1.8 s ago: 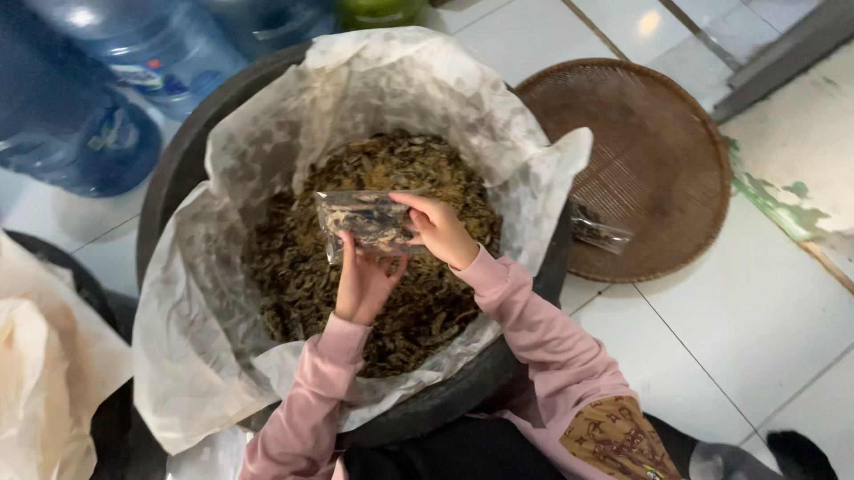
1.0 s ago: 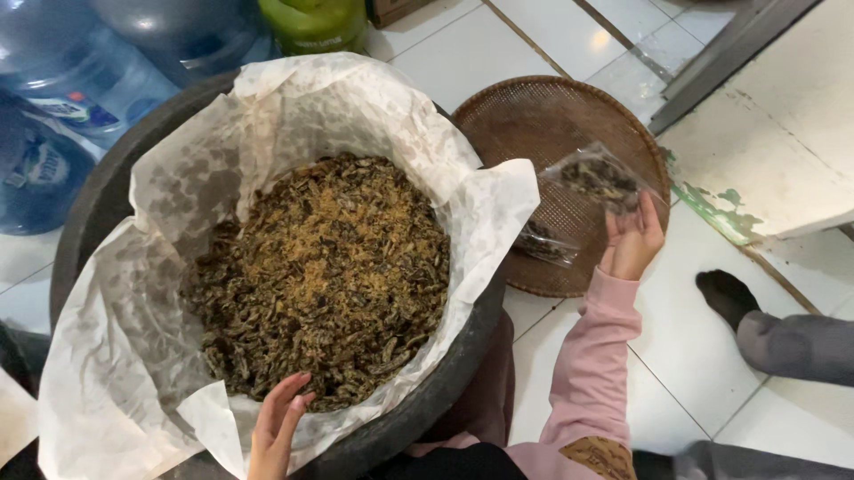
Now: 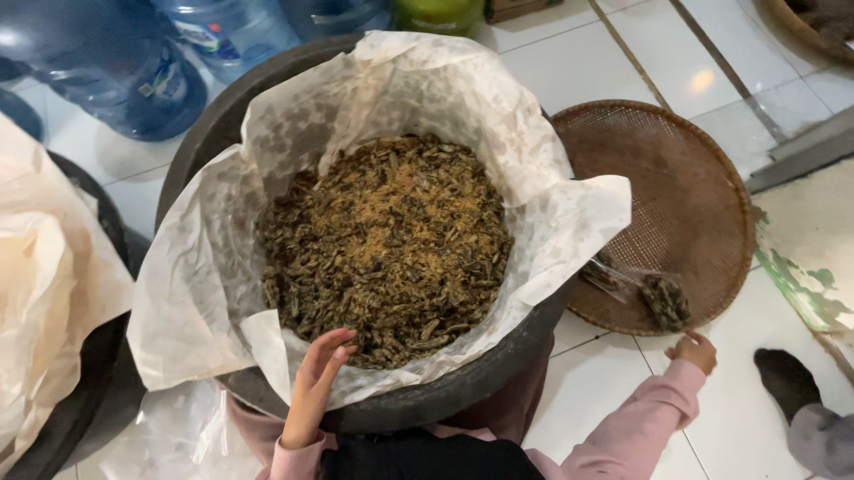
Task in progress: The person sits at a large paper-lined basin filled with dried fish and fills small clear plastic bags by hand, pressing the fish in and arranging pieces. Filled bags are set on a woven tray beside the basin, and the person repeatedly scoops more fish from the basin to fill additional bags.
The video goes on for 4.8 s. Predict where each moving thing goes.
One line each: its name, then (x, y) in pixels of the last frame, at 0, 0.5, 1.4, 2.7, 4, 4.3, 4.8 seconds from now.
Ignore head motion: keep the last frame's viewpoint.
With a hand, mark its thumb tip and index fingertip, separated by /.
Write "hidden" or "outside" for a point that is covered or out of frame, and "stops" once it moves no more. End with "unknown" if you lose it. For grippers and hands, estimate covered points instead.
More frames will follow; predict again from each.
small clear plastic bag: hidden hidden (136, 446) (115, 264) (329, 182) (318, 220) (321, 249)
left hand: (341, 352)/(344, 332) (174, 417)/(179, 403) (154, 415)/(104, 460) (48, 310)/(68, 287) (306, 215)/(309, 200) (304, 215)/(301, 212) (300, 224)/(306, 214)
right hand: (689, 333)/(687, 322) (386, 252)/(376, 244) (315, 285)/(316, 283) (315, 233)/(314, 233) (375, 206)/(387, 198) (363, 198)/(393, 171) (329, 227)/(327, 213)

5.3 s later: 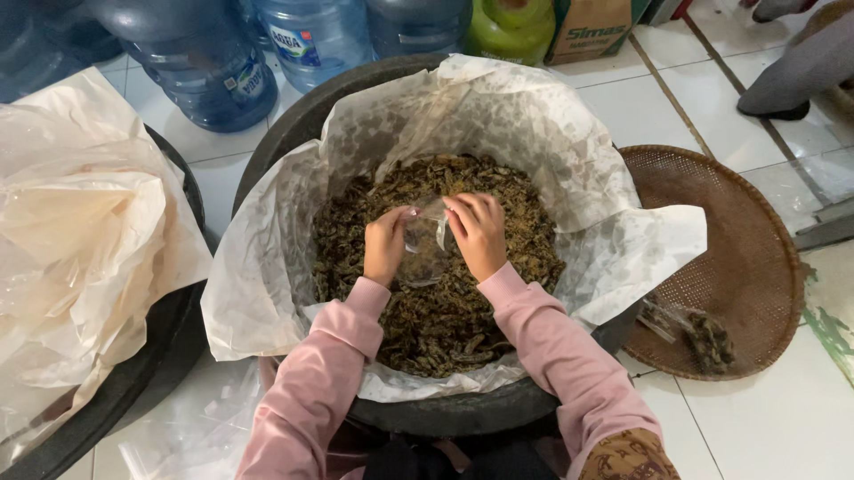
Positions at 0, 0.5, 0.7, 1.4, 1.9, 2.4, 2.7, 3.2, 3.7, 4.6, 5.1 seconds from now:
small clear plastic bag: (423, 243) (420, 240) (432, 249) (408, 226) (410, 239) (433, 261) (442, 251) (425, 225) (399, 216) (415, 232) (321, 210)
left hand: (404, 217)/(411, 207) (416, 228)/(420, 221) (435, 238)/(435, 229) (478, 289)/(491, 251) (395, 205)/(367, 188) (426, 219)/(410, 201) (427, 221)/(412, 196) (393, 205)/(393, 197) (364, 211)/(418, 200) (392, 211)/(414, 201) (261, 209)/(281, 198)
right hand: (446, 214)/(446, 199) (448, 244)/(438, 241) (445, 247)/(429, 239) (436, 234)/(404, 216) (416, 254)/(408, 223) (415, 254)/(422, 206) (413, 246)/(416, 205) (417, 243)/(410, 210) (414, 258)/(393, 229) (408, 259)/(391, 235) (431, 254)/(424, 252)

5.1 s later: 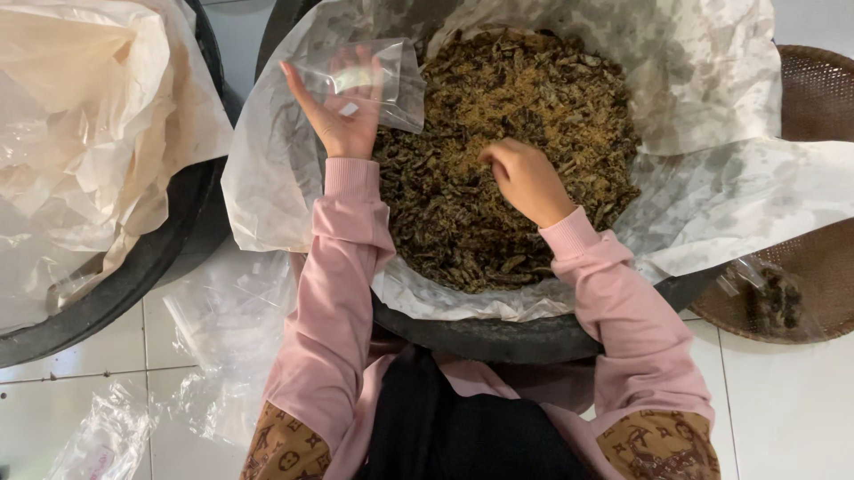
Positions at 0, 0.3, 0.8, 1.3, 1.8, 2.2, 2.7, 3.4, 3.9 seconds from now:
small clear plastic bag: (363, 85) (361, 89) (373, 87) (404, 62) (438, 87) (405, 59) (400, 44) (410, 58) (418, 67)
dried fish piece: hidden hidden (431, 200) (531, 79) (469, 99) hidden hidden hidden hidden
left hand: (285, 74)/(313, 62) (285, 66)/(320, 49) (298, 58)/(336, 44) (338, 42)/(365, 47) (398, 48)/(401, 75) (347, 32)/(365, 52) (336, 16)/(372, 33) (348, 28)/(360, 57) (367, 30)/(390, 51)
right hand: (495, 164)/(487, 161) (451, 206)/(435, 197) (427, 202)/(429, 194) (541, 89)/(549, 76) (489, 125)/(492, 108) (463, 95)/(458, 91) (416, 84)/(407, 68) (489, 92)/(492, 81) (499, 103)/(507, 80)

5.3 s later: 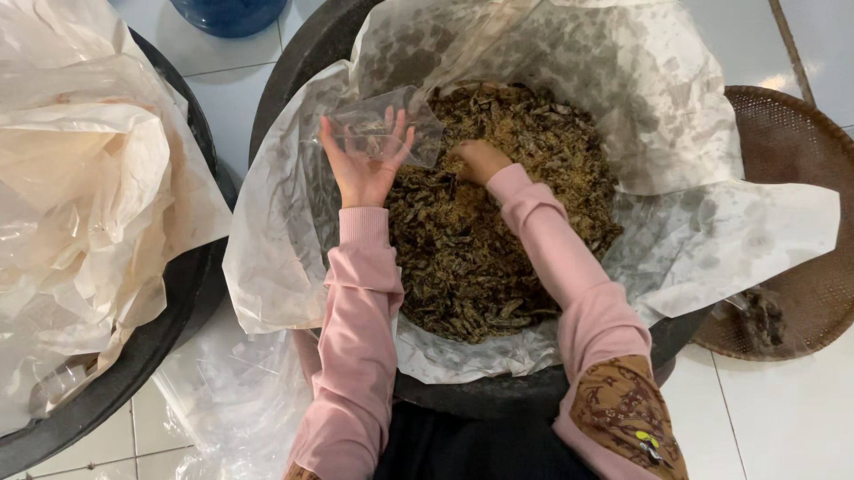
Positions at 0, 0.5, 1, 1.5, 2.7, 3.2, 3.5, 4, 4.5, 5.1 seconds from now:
small clear plastic bag: (378, 129) (377, 130) (401, 139) (424, 154) (482, 177) (498, 173) (498, 173) (446, 148) (451, 149) (438, 146)
long dried fish piece: hidden hidden (495, 195) (529, 169) (498, 179) (497, 170) hidden hidden hidden hidden
left hand: (320, 119)/(355, 107) (321, 118)/(354, 112) (345, 123)/(366, 126) (372, 128)/(382, 117) (453, 154)/(456, 122) (467, 151)/(493, 142) (475, 157)/(500, 148) (402, 132)/(419, 116) (403, 134)/(420, 119) (389, 136)/(401, 122)
right hand: (454, 178)/(442, 157) (440, 171)/(430, 170) (497, 193)/(500, 184) (562, 187)/(579, 188) (508, 209)/(512, 191) (501, 208)/(503, 191) (498, 204)/(504, 190) (559, 232)/(543, 229) (535, 222)/(518, 221) (554, 169)/(559, 154)

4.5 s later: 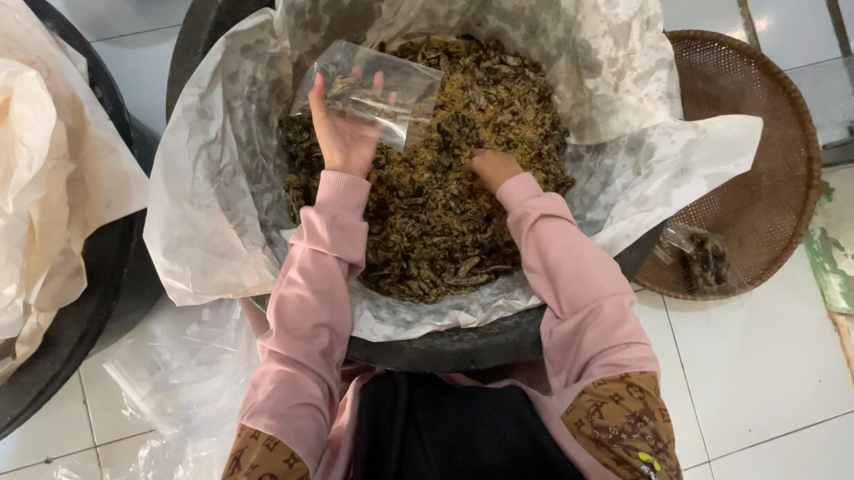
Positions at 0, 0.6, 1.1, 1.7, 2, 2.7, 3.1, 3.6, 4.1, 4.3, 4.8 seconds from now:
small clear plastic bag: (372, 93) (359, 91) (396, 99) (444, 112) (449, 114) (439, 118) (389, 88) (343, 75) (303, 80) (289, 74) (283, 69)
dried fish piece: hidden (463, 112) (419, 130) hidden hidden hidden hidden hidden hidden hidden hidden
left hand: (312, 75)/(338, 62) (298, 78)/(320, 67) (350, 77)/(379, 72) (420, 101)/(438, 96) (416, 106)/(428, 95) (392, 91)/(427, 90) (324, 69)/(354, 54) (281, 62)/(301, 49) (231, 59)/(253, 49) (218, 54)/(241, 42) (213, 48)/(234, 38)
right hand: (475, 173)/(459, 172) (477, 107)/(482, 91) (424, 153)/(424, 134) (442, 139)/(437, 117) (449, 139)/(443, 118) (437, 149)/(430, 107) (457, 135)/(434, 124) (424, 191)/(414, 185) (378, 166)/(364, 163) (337, 132)/(324, 127) (291, 134)/(259, 98)

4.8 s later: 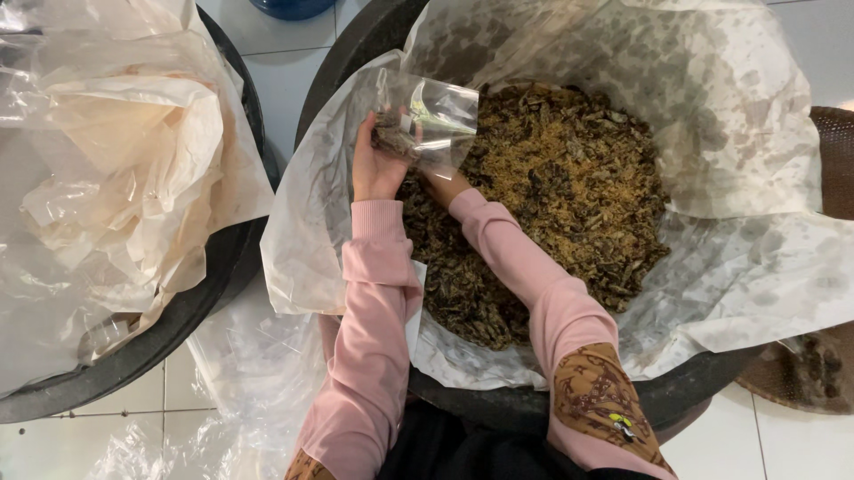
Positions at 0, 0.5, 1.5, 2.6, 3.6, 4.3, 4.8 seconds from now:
small clear plastic bag: (423, 121) (424, 121) (435, 124) (456, 130) (435, 112) stops
dried fish piece: hidden (483, 127) (459, 140) hidden hidden hidden hidden
left hand: (368, 98)/(388, 90) (367, 102)/(385, 94) (379, 104)/(399, 92) (413, 106)/(435, 97) (385, 99)/(405, 88) stops
right hand: (408, 175)/(390, 140) (475, 97)/(485, 93) (449, 148)/(456, 130) (455, 135)/(459, 120) (456, 118)/(456, 121) (445, 103)/(450, 94) (427, 117)/(429, 109)

